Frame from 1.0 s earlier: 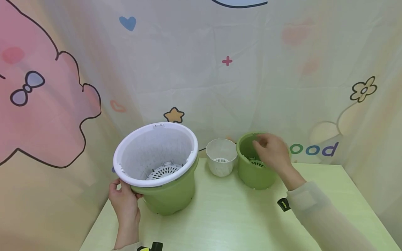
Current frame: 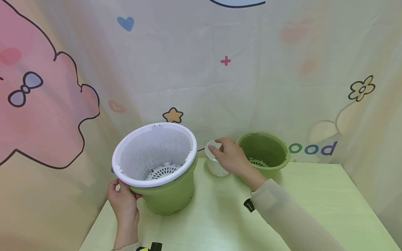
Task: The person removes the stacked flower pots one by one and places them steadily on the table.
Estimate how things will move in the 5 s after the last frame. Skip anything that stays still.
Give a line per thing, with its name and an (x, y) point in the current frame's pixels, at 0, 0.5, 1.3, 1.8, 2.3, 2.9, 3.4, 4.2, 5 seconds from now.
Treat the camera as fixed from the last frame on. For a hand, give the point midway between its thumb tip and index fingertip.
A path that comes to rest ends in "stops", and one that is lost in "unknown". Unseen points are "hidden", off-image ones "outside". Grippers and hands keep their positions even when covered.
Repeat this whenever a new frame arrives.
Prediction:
large white flower pot: (156, 159) (156, 159) (156, 159) (156, 159) (155, 158) (153, 154) (150, 149) (147, 142) (145, 136)
right hand: (212, 142) (198, 139) (189, 142) (193, 141) (192, 140) (190, 136) (190, 132) (189, 122) (190, 115)

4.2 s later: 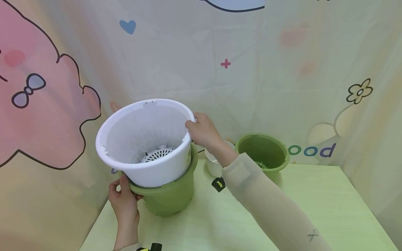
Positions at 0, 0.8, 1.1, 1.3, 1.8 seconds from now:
large white flower pot: (148, 143) (146, 137) (146, 133) (146, 129) (153, 123)
right hand: (190, 124) (191, 116) (192, 111) (195, 107) (203, 99)

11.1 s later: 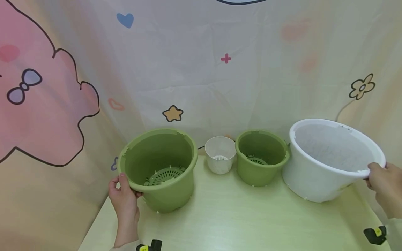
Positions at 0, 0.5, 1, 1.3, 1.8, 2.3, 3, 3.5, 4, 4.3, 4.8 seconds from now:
large green flower pot: (160, 172) (160, 172) (160, 172) (160, 172) (160, 172) (160, 172) (160, 172) (159, 171) (159, 170) (162, 168) (170, 161)

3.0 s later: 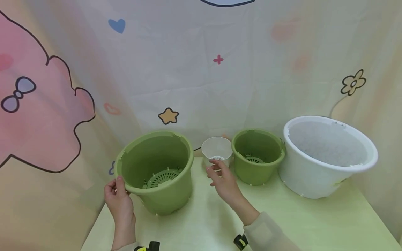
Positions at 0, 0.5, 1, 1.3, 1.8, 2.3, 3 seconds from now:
large green flower pot: (156, 173) (156, 173) (156, 173) (159, 170) (166, 163) (172, 159) (173, 156)
left hand: (127, 174) (126, 170) (129, 170) (132, 167) (141, 157) (146, 152) (147, 149)
right hand: (208, 162) (190, 158) (187, 159) (190, 157) (196, 150) (199, 148) unknown

